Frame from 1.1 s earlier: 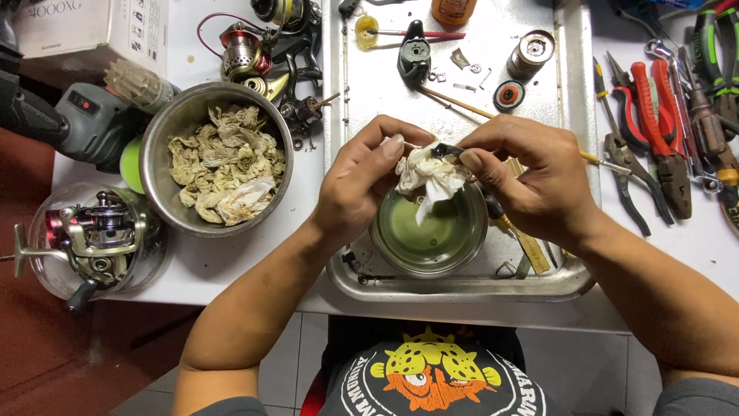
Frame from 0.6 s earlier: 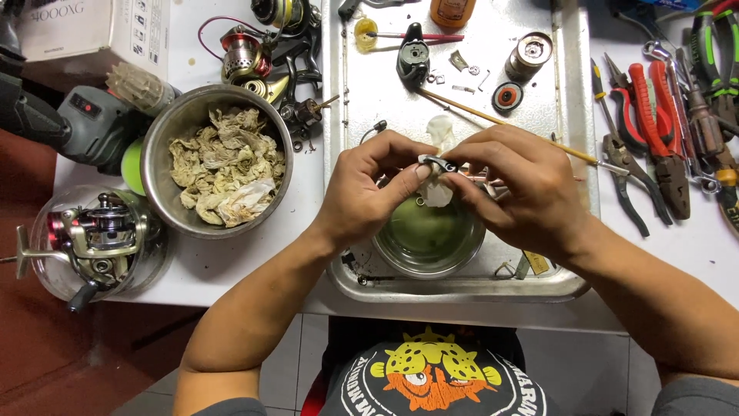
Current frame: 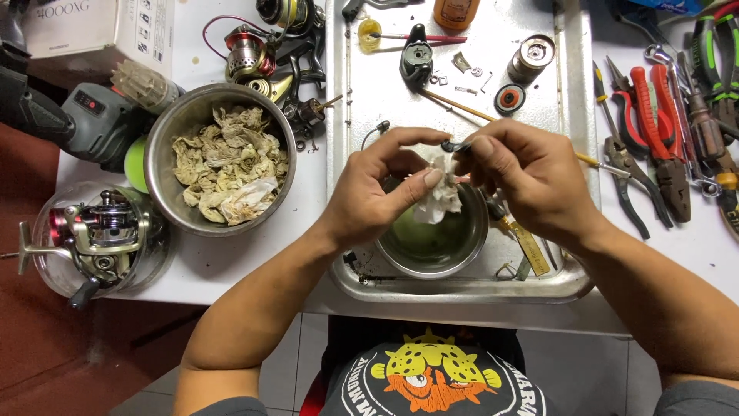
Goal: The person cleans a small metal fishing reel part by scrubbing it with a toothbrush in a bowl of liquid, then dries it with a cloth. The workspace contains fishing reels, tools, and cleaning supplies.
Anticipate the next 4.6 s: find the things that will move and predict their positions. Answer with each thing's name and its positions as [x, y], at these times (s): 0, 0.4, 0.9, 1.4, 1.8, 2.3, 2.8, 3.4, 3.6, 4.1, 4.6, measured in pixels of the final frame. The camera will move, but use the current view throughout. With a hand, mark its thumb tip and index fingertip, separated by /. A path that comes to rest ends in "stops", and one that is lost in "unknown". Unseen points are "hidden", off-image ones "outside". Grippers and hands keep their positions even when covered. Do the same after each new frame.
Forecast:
small black reel part: [456, 147] [435, 161] [413, 141] [431, 165] [437, 168] [452, 187] [441, 187] [450, 191] [451, 197] [434, 174] [442, 176]
crumpled white tissue: [439, 194] [438, 195] [454, 169] [470, 180] [470, 188] [461, 187] [455, 183] [493, 189] [499, 206] [518, 191] [483, 202]
left hand: [439, 178]/[445, 138] [433, 177]/[442, 152] [413, 156]/[418, 130] [438, 181]/[443, 147] [437, 185]/[435, 153] [439, 187]/[443, 169] [435, 180]/[440, 167] [443, 201]/[446, 193] [441, 200]/[450, 193] [426, 176]/[428, 153] [426, 180]/[422, 161]
right hand: [471, 150]/[460, 161] [440, 196]/[439, 150] [468, 170]/[459, 144] [459, 184]/[463, 150] [451, 186]/[452, 164] [459, 180]/[461, 172] [456, 193]/[456, 170] [457, 196]/[457, 188] [456, 196]/[458, 194] [485, 167]/[485, 154] [468, 158]/[446, 159]

